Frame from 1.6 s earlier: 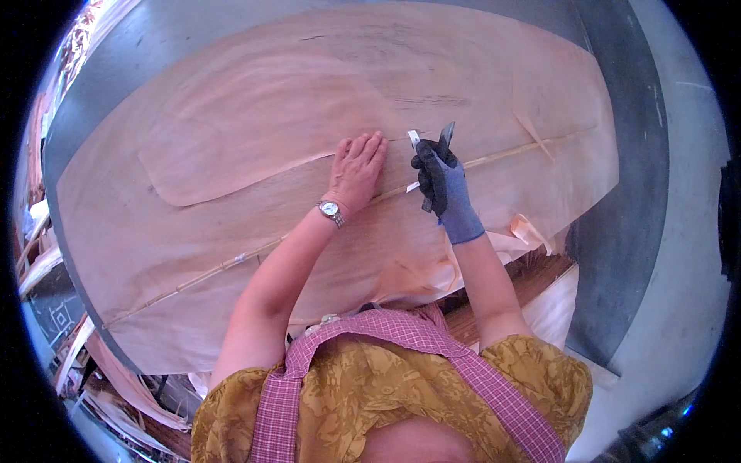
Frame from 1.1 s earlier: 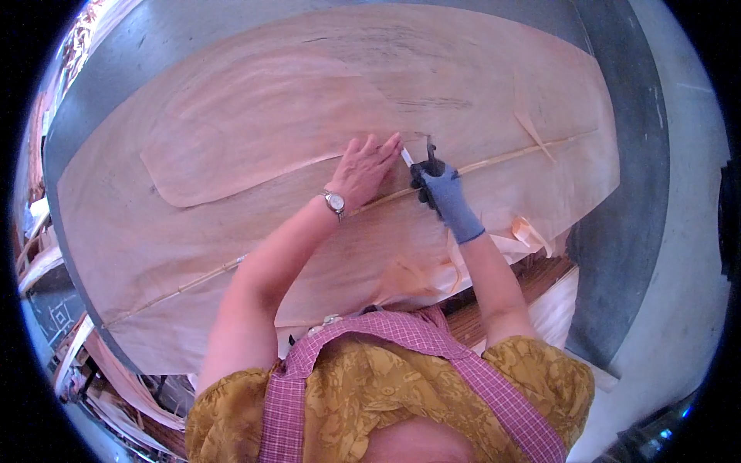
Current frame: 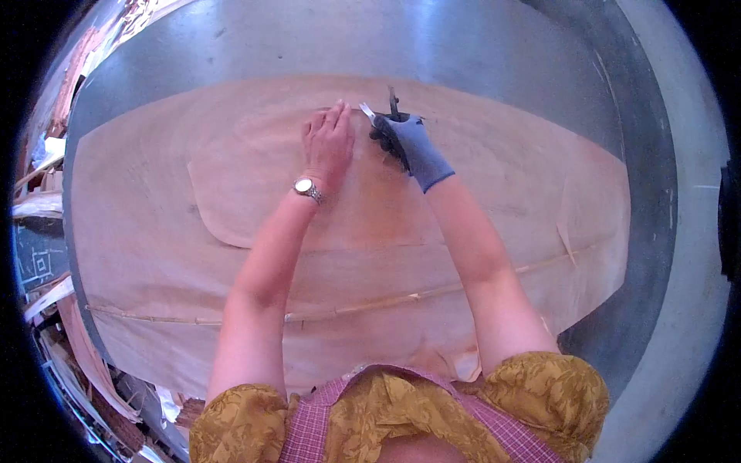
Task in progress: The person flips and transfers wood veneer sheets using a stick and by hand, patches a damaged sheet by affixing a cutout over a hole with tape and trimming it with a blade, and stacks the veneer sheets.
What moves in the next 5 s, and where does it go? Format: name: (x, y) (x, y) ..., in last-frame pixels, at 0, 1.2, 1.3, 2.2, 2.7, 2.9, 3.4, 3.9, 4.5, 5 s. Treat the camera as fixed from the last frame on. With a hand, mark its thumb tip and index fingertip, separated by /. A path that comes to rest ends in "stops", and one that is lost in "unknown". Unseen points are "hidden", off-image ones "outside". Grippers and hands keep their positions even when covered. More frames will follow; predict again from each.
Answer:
pale rounded veneer patch: (295, 168) (295, 168) (295, 168) (295, 168) (364, 149) (372, 151) (388, 158) (377, 170) (362, 184) (269, 191)
dark-streaked veneer cutout: hidden hidden hidden hidden hidden hidden (265, 153) (269, 159) (270, 138) (197, 166)
small metal blade: (394, 105) (308, 218) (296, 224) (322, 229) (233, 187) (218, 158) (228, 147) (227, 160) (269, 165) (382, 213)
white tape strip: (367, 111) (304, 246) (292, 249) (305, 245) (222, 205) (205, 171) (214, 165) (213, 177) (250, 186) (349, 227)
left hand: (346, 127)/(348, 105) (236, 203)/(229, 176) (245, 245)/(237, 219) (242, 242)/(214, 221) (202, 216)/(172, 204) (208, 227)/(176, 209) (217, 231)/(183, 211) (223, 232)/(190, 211) (217, 214)/(199, 200) (128, 182)/(133, 173)
right hand: (378, 118)/(376, 124) (308, 241)/(315, 237) (295, 247)/(309, 241) (312, 249)/(313, 246) (213, 225)/(232, 207) (193, 197)/(218, 176) (196, 183)/(220, 170) (196, 201)/(223, 183) (231, 201)/(255, 197) (358, 236)/(355, 221)

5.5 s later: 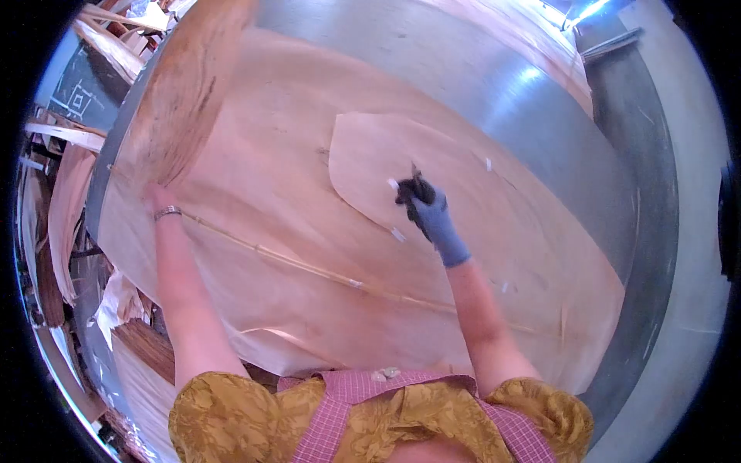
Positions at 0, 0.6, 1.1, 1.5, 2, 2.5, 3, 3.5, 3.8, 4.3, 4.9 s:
large pale veneer sheet: (365, 243) (365, 243) (365, 243) (365, 243) (365, 243) (365, 243) (365, 243) (365, 243) (365, 243) (365, 243) (159, 183)
pale rounded veneer patch: (428, 185) (428, 185) (428, 185) (428, 185) (428, 185) (428, 185) (404, 195) (336, 151) stops
dark-streaked veneer cutout: (185, 98) (254, 151) (254, 150) (241, 135) (247, 129) (247, 129) (247, 129) (269, 118) (295, 108) (138, 103) hidden
small metal blade: (416, 175) (392, 102) (415, 101) (408, 102) (384, 102) (361, 130) (329, 145) (297, 230) (233, 290) (177, 334) (108, 173)
white tape strip: (393, 184) (368, 111) (387, 103) (379, 107) (374, 114) (371, 116) (371, 116) (371, 116) hidden hidden hidden
left hand: (153, 174)/(158, 168) (337, 148)/(333, 119) (349, 140)/(348, 135) (336, 87)/(336, 85) (361, 126)/(372, 113) (301, 163)/(301, 144) (296, 183)/(290, 161) (212, 161)/(193, 140) (210, 165)/(206, 150) (86, 157)/(90, 144) (136, 112)/(140, 114)
right hand: (405, 189)/(400, 185) (375, 113)/(379, 112) (396, 110)/(396, 108) (389, 113)/(390, 111) (375, 116)/(382, 117) (354, 149)/(357, 150) (320, 168)/(344, 153) (292, 238)/(301, 227) (232, 299)/(235, 286) (173, 335)/(177, 329) (104, 173)/(109, 187)

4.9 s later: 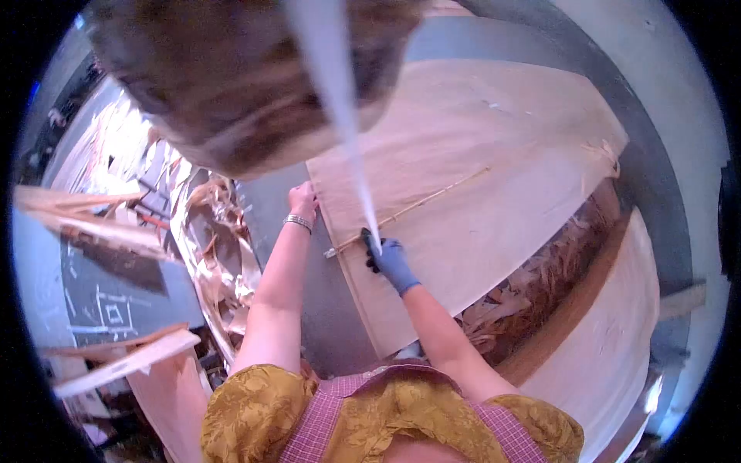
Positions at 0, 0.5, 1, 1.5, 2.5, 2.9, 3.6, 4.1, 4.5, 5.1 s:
large pale veneer sheet: (446, 174) (463, 178) (486, 158) (493, 211) (523, 302) (540, 415) (538, 442) (534, 452) outside outside
long bamboo stick: (434, 194) (459, 203) (500, 230) (515, 296) (511, 246) (548, 450) outside outside outside outside
small metal blade: (366, 236) (374, 236) (388, 275) (341, 386) (411, 347) outside outside outside outside outside
left hand: (309, 182)/(311, 184) (328, 163)/(326, 167) (306, 79)/(315, 87) (415, 143)/(415, 142) (473, 392)/(478, 377) (417, 424)/(400, 429) (420, 426)/(413, 427) (415, 438)/(414, 439) (411, 457)/(409, 459) outside
right hand: (368, 235)/(371, 255) (358, 240)/(368, 245) (375, 275)/(380, 276) (337, 382)/(343, 385) (406, 344)/(412, 341) outside outside outside outside outside

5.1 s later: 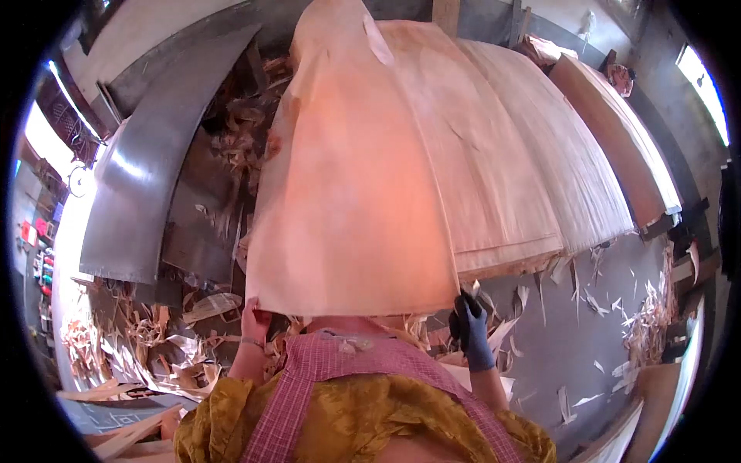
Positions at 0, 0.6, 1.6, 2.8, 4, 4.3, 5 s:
large pale veneer sheet: (353, 174) (365, 111) (426, 137) (424, 136) (399, 163) (401, 188) (416, 200)
pale rounded veneer patch: hidden (341, 48) (407, 65) (412, 62) hidden hidden hidden
long bamboo stick: (431, 168) (428, 106) (506, 143) (516, 143) hidden hidden hidden
small metal blade: (474, 291) (460, 189) (527, 236) (521, 223) (513, 231) (511, 235) (514, 238)
left hand: (254, 296)/(256, 296) (294, 205)/(298, 209) (364, 249)/(366, 248) (364, 232)/(365, 228) (364, 250)/(364, 252) (356, 255)/(357, 259) (352, 261)/(354, 264)
right hand: (460, 298)/(455, 293) (452, 193)/(449, 192) (520, 237)/(521, 235) (515, 227)/(517, 226) (510, 233)/(514, 228) (506, 236)/(511, 231) (509, 238)/(511, 235)

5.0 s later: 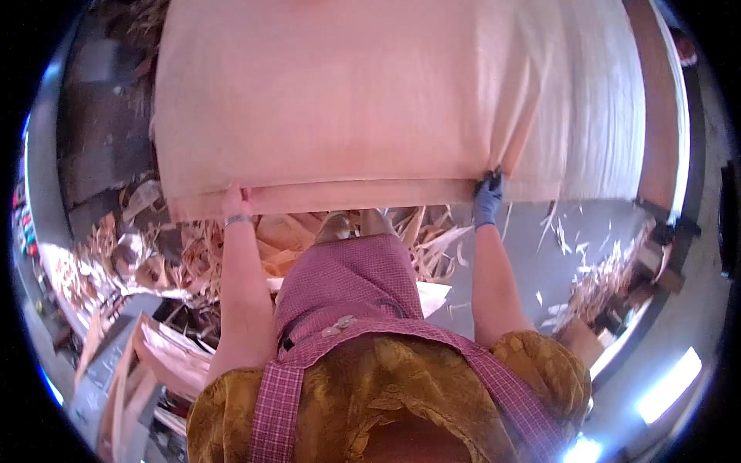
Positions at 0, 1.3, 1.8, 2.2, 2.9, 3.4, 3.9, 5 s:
large pale veneer sheet: (342, 75) outside outside outside outside outside hidden hidden
long bamboo stick: hidden (594, 116) (550, 9) outside hidden hidden hidden hidden
small metal blade: (497, 176) (535, 283) (519, 174) (292, 143) (46, 228) (46, 258) (39, 255) (40, 271)
left hand: (234, 178)/(236, 182) (230, 221)/(234, 224) (236, 263)/(233, 264) (199, 326)/(204, 325) (123, 328)/(126, 327) (108, 324)/(110, 324) (77, 312)/(79, 312) (68, 325)/(69, 324)
right hand: (490, 174)/(496, 167) (532, 273)/(530, 278) (513, 171)/(506, 180) (295, 184)/(305, 171) (38, 223)/(43, 223) (35, 250)/(39, 251) (32, 248)/(35, 250) (34, 267)/(36, 269)

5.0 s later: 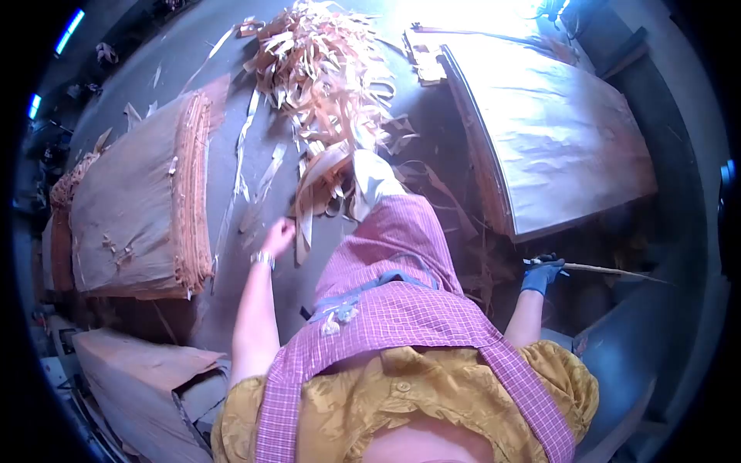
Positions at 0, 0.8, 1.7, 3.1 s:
long bamboo stick: (602, 270) (579, 167) (547, 128) (543, 130)
small metal blade: (535, 262) (533, 200) (535, 207) (552, 216)
left hand: (292, 229)/(291, 228) (473, 133)/(470, 134) (498, 125)/(493, 126) (496, 128)/(493, 129)
right hand: (563, 258)/(553, 255) (533, 191)/(528, 200) (537, 205)/(539, 217) (552, 216)/(553, 222)

